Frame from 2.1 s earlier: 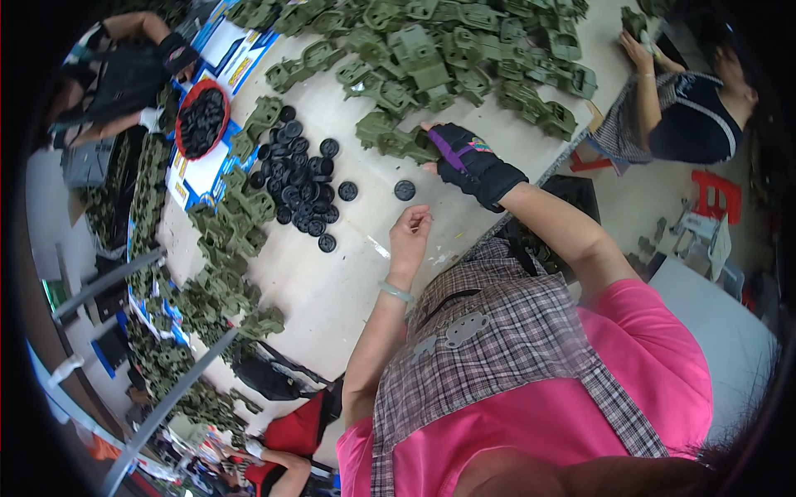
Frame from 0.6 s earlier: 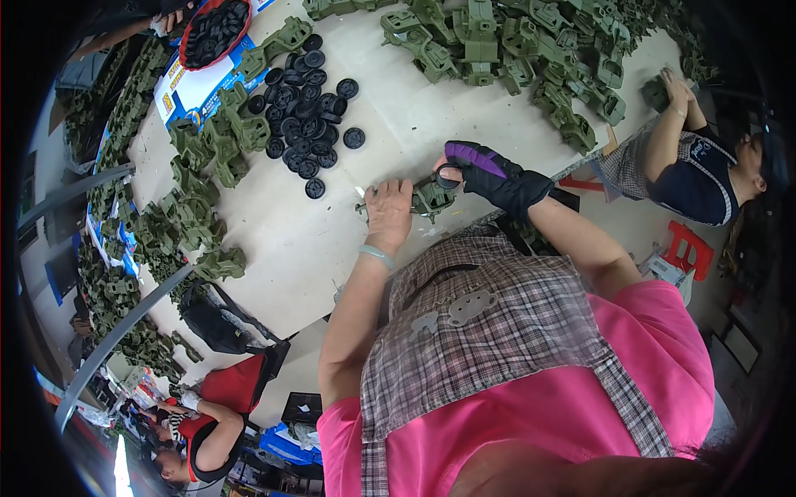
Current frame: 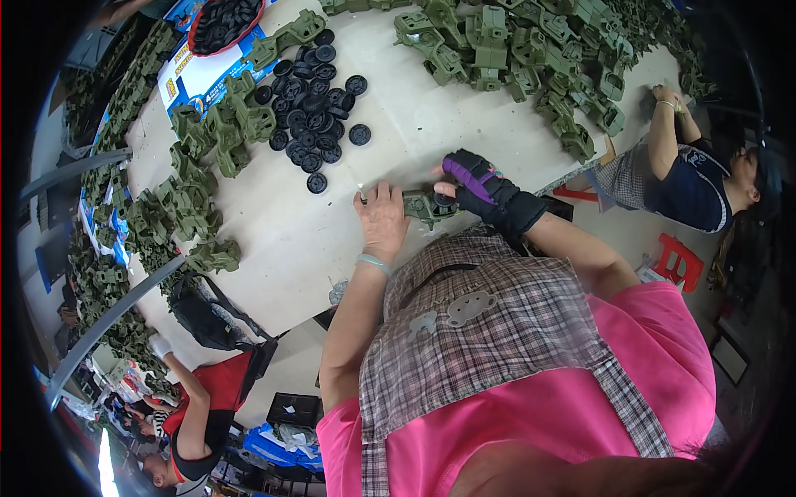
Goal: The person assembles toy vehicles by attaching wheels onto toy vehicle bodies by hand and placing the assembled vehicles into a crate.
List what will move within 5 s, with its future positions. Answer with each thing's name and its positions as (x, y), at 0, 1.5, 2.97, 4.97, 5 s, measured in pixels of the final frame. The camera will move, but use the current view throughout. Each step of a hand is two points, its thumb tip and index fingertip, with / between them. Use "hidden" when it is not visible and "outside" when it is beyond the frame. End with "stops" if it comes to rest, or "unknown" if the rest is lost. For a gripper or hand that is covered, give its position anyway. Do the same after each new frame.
green toy vehicle body: (417, 205) (410, 201) (403, 191) (401, 207) (404, 207)
black toy wheel: (445, 196) (442, 224) (427, 232) (373, 239) (373, 238)
black toy wheel: (359, 134) (359, 134) (409, 178) (386, 177) (389, 176)
left hand: (402, 218)/(397, 190) (405, 208)/(358, 187) (421, 211)/(380, 183) (388, 210)/(406, 196) (386, 209)/(408, 197)
right hand: (440, 187)/(440, 175) (375, 145)/(360, 130) (407, 173)/(405, 163) (400, 157)/(389, 152) (406, 164)/(393, 159)

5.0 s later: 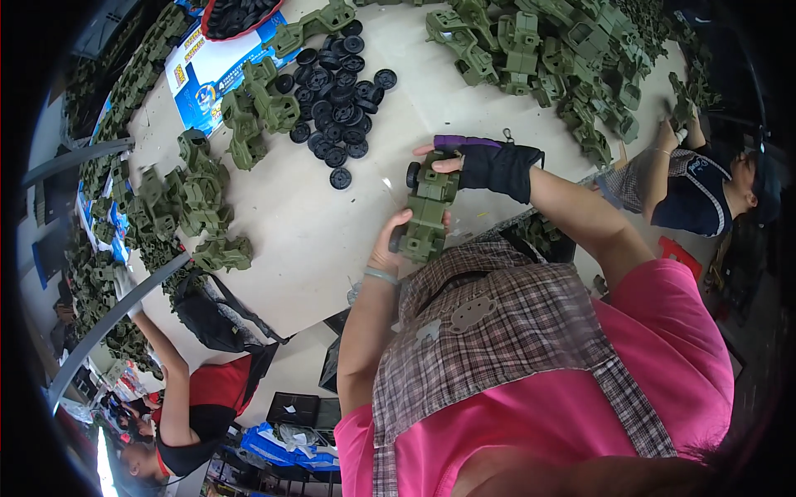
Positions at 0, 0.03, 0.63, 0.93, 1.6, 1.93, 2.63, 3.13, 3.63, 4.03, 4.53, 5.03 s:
green toy vehicle body: (428, 206) (431, 206) (436, 176) (443, 188) (444, 196) (443, 194) (444, 198) (443, 196) (441, 200) (435, 196) (439, 190) (440, 191)
black toy wheel: (413, 175) (416, 174) (438, 156) (450, 167) hidden hidden hidden hidden hidden hidden hidden hidden
black toy wheel: (386, 80) (386, 80) (386, 80) (388, 79) (467, 184) (470, 183) hidden hidden (468, 203) (469, 201) (467, 219) (468, 217)
black toy wheel: hidden hidden hidden hidden hidden hidden hidden hidden hidden (416, 114) (447, 136) (439, 168)
left hand: (415, 209)/(430, 195) (414, 208)/(434, 196) (428, 208)/(411, 174) (438, 216)/(421, 183) (439, 214)/(428, 187) (440, 211)/(429, 184) (443, 212)/(430, 187) (442, 210)/(428, 187) (412, 210)/(418, 162) (444, 205)/(396, 211) (463, 200)/(407, 174) (462, 198)/(407, 173)
right hand: (430, 155)/(415, 149) (437, 163)/(420, 157) (429, 114)/(419, 86) (396, 87)/(393, 76) (463, 179)/(459, 172) (468, 178)/(466, 169) (447, 169)/(449, 157) (445, 178)/(438, 161) (420, 116)/(405, 94) (432, 122)/(416, 111) (455, 147)/(450, 129) (456, 179)/(433, 157)

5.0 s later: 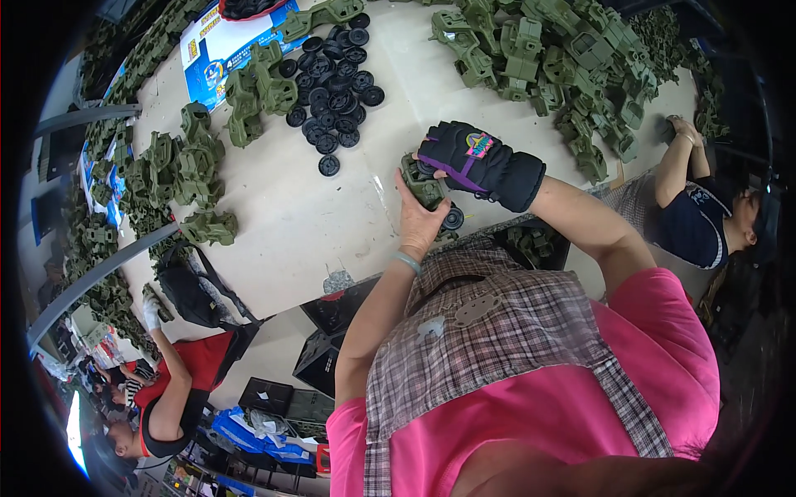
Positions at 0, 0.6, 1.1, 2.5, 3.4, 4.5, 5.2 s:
green toy vehicle body: (427, 190) (436, 207) (440, 207) (550, 249) hidden hidden hidden
green toy vehicle body: hidden hidden hidden hidden hidden outside (397, 188)
left hand: (447, 199)/(396, 169) (452, 205)/(405, 177) (453, 204)/(403, 173) (412, 203)/(410, 175) (418, 211)/(425, 192) (423, 215)/(421, 196) (421, 202)/(392, 182)
right hand: (442, 178)/(420, 154) (403, 189)/(395, 180) (392, 151)/(400, 137) (558, 263)/(556, 247) (539, 288)/(546, 282) (591, 10)/outside (407, 101)/(398, 76)

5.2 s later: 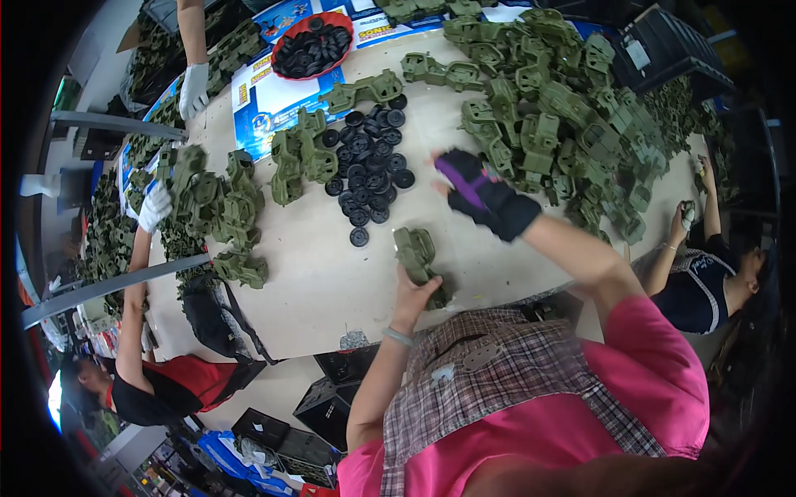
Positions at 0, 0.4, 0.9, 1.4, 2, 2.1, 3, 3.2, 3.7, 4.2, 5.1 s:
green toy vehicle body: (419, 262) (425, 263) (426, 263) (425, 263) (417, 252) (414, 252) (453, 272) (439, 245) (468, 274) (457, 278) (459, 280)
black toy wheel: hidden hidden hidden hidden (481, 206) (481, 206) (487, 212) (503, 227) (507, 274) (481, 277) (483, 285)
pile of black toy wheels: (368, 168) (370, 168) (370, 186) (374, 192) (386, 200) stops
left hand: (439, 277)/(416, 256) (443, 278)/(409, 260) (448, 279)/(415, 262) (443, 278)/(413, 262) (427, 273)/(410, 246) (423, 273)/(407, 246) (449, 289)/(439, 258) (439, 265)/(426, 236) (452, 277)/(462, 258) (447, 292)/(450, 264) (454, 291)/(453, 270)
right hand: (436, 188)/(430, 163) (384, 134)/(381, 111) (376, 152)/(374, 134) (348, 152)/(343, 138) (452, 173)/(446, 153) (479, 190)/(471, 165) (487, 224)/(487, 202) (504, 241)/(502, 220) (505, 285)/(504, 263) (487, 289)/(473, 263) (457, 270)/(460, 256)

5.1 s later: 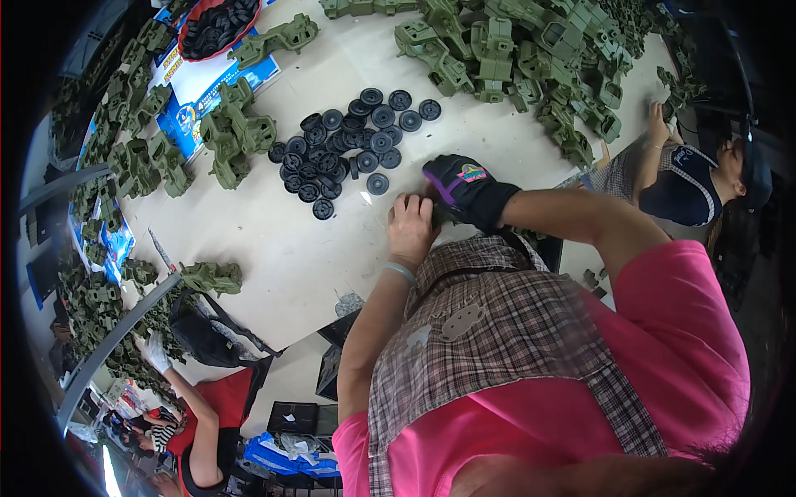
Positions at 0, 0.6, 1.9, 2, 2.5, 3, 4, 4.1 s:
green toy vehicle body: (438, 211) (443, 202) (439, 197) (438, 198) (446, 216) (450, 210) (451, 190) (451, 191)
black toy wheel: (466, 212) (468, 217) (466, 227) (466, 228) (469, 228) (472, 223) hidden hidden
black toy wheel: (429, 109) (429, 109) (447, 173) (446, 173) hidden hidden hidden hidden
left hand: (436, 225)/(428, 203) (418, 207)/(432, 173) (466, 219)/(407, 182) (465, 219)/(406, 183) (469, 222)/(423, 183) (472, 216)/(413, 181) (454, 219)/(431, 186) (454, 219)/(429, 186)
right hand: (433, 202)/(432, 186) (457, 173)/(459, 163) (446, 172)/(436, 162) (446, 170)/(439, 156) (407, 202)/(400, 194) (404, 142)/(403, 142) (423, 135)/(412, 104) (416, 134)/(402, 106)

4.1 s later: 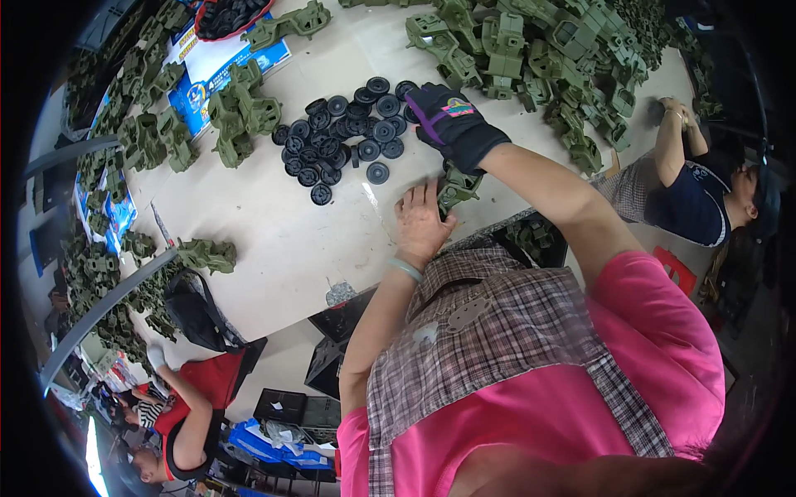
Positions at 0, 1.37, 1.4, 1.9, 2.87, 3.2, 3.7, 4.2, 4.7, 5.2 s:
green toy vehicle body: (454, 188) (455, 195) (455, 194) (456, 200) (454, 202) (447, 194) (444, 189) (442, 188) (441, 188) (455, 209)
black toy wheel: (412, 113) (479, 178) (477, 178) (479, 193) (482, 220) stops
black toy wheel: (405, 91) (405, 91) (405, 91) (405, 91) (407, 91) (435, 112) (454, 171) (448, 174) (448, 172) hidden
left hand: (454, 216)/(432, 180) (448, 222)/(437, 183) (449, 221)/(437, 183) (452, 221)/(444, 189) (430, 204)/(455, 166) (458, 210)/(403, 192) (467, 197)/(413, 174) (465, 198)/(411, 174) (468, 200)/(409, 174) (480, 215)/(437, 189)
right hand: (422, 127)/(411, 97) (468, 173)/(458, 147) (462, 166)/(455, 145) (455, 171)/(448, 147) (424, 117)/(411, 87) (437, 120)/(427, 103) (450, 166)/(443, 162) (445, 172)/(438, 163) (454, 148)/(448, 130) (424, 161)/(424, 148)

